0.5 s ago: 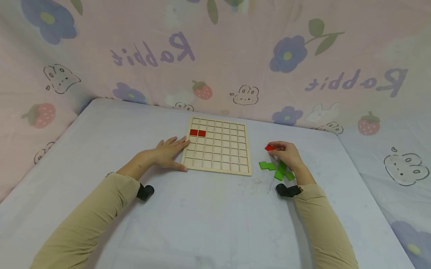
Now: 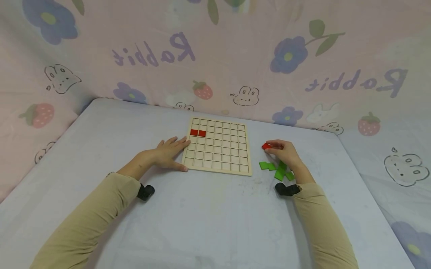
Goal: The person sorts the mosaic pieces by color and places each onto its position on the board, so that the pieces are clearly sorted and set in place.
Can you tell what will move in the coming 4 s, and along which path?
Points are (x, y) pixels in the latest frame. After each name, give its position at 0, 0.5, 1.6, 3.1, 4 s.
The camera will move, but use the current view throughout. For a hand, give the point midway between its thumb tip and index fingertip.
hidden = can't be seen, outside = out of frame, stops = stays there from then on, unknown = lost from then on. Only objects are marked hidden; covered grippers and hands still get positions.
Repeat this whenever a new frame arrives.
red square mosaic tile: (266, 146) (263, 141) (250, 137) (230, 135) (219, 136)
right hand: (269, 146) (266, 141) (252, 137) (231, 134) (220, 136)

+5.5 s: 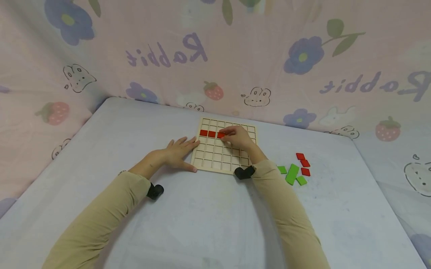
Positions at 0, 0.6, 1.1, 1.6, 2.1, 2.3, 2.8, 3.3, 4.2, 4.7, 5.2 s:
right hand: (222, 135) (221, 135) (223, 134) (229, 133) (235, 133) (240, 134) (248, 136) (254, 137) (264, 139) (272, 141) (279, 142)

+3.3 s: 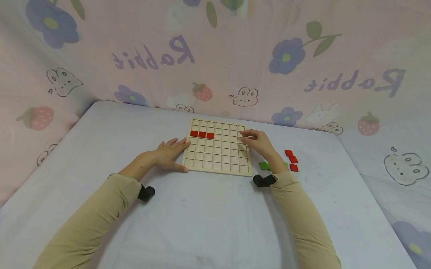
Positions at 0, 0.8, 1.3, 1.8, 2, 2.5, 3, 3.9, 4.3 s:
right hand: (243, 136) (253, 137) (261, 139) (268, 140) (269, 140) (275, 142) (281, 144) (290, 151) (290, 152)

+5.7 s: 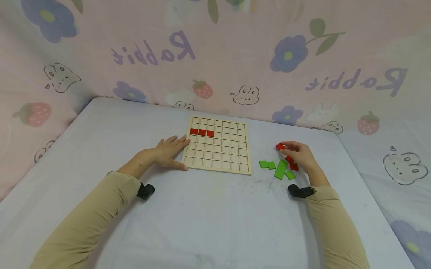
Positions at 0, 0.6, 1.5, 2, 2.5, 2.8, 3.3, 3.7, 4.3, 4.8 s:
red square mosaic tile: (280, 147) (274, 143) (262, 140) (255, 138) (248, 137) (244, 136) (237, 134) (232, 134) (226, 134) (222, 134)
right hand: (284, 147) (278, 143) (265, 140) (259, 138) (251, 137) (247, 136) (239, 135) (235, 135) (228, 134) (224, 134)

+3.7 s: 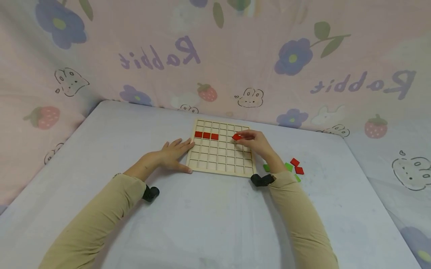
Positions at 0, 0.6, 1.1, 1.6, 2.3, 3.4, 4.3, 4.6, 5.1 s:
red square mosaic tile: (236, 137) (231, 137) (226, 137) (226, 138) stops
right hand: (239, 138) (232, 137) (229, 137) (228, 139) (226, 137) (237, 135) (248, 138) (252, 140) (259, 142)

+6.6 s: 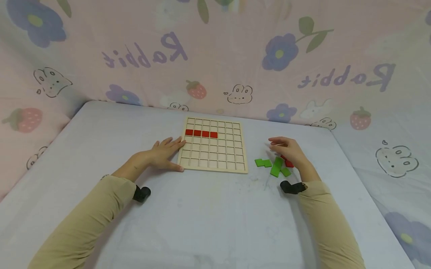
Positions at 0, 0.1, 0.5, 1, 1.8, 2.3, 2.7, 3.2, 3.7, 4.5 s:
red square mosaic tile: (283, 156) (283, 156) (283, 156) (283, 156) (285, 156) (284, 154) (283, 154) (279, 149) (272, 144) (259, 141)
right hand: (272, 143) (274, 143) (279, 145) (285, 148) (288, 154) (286, 155) (285, 153) (281, 149) (274, 145) (261, 141)

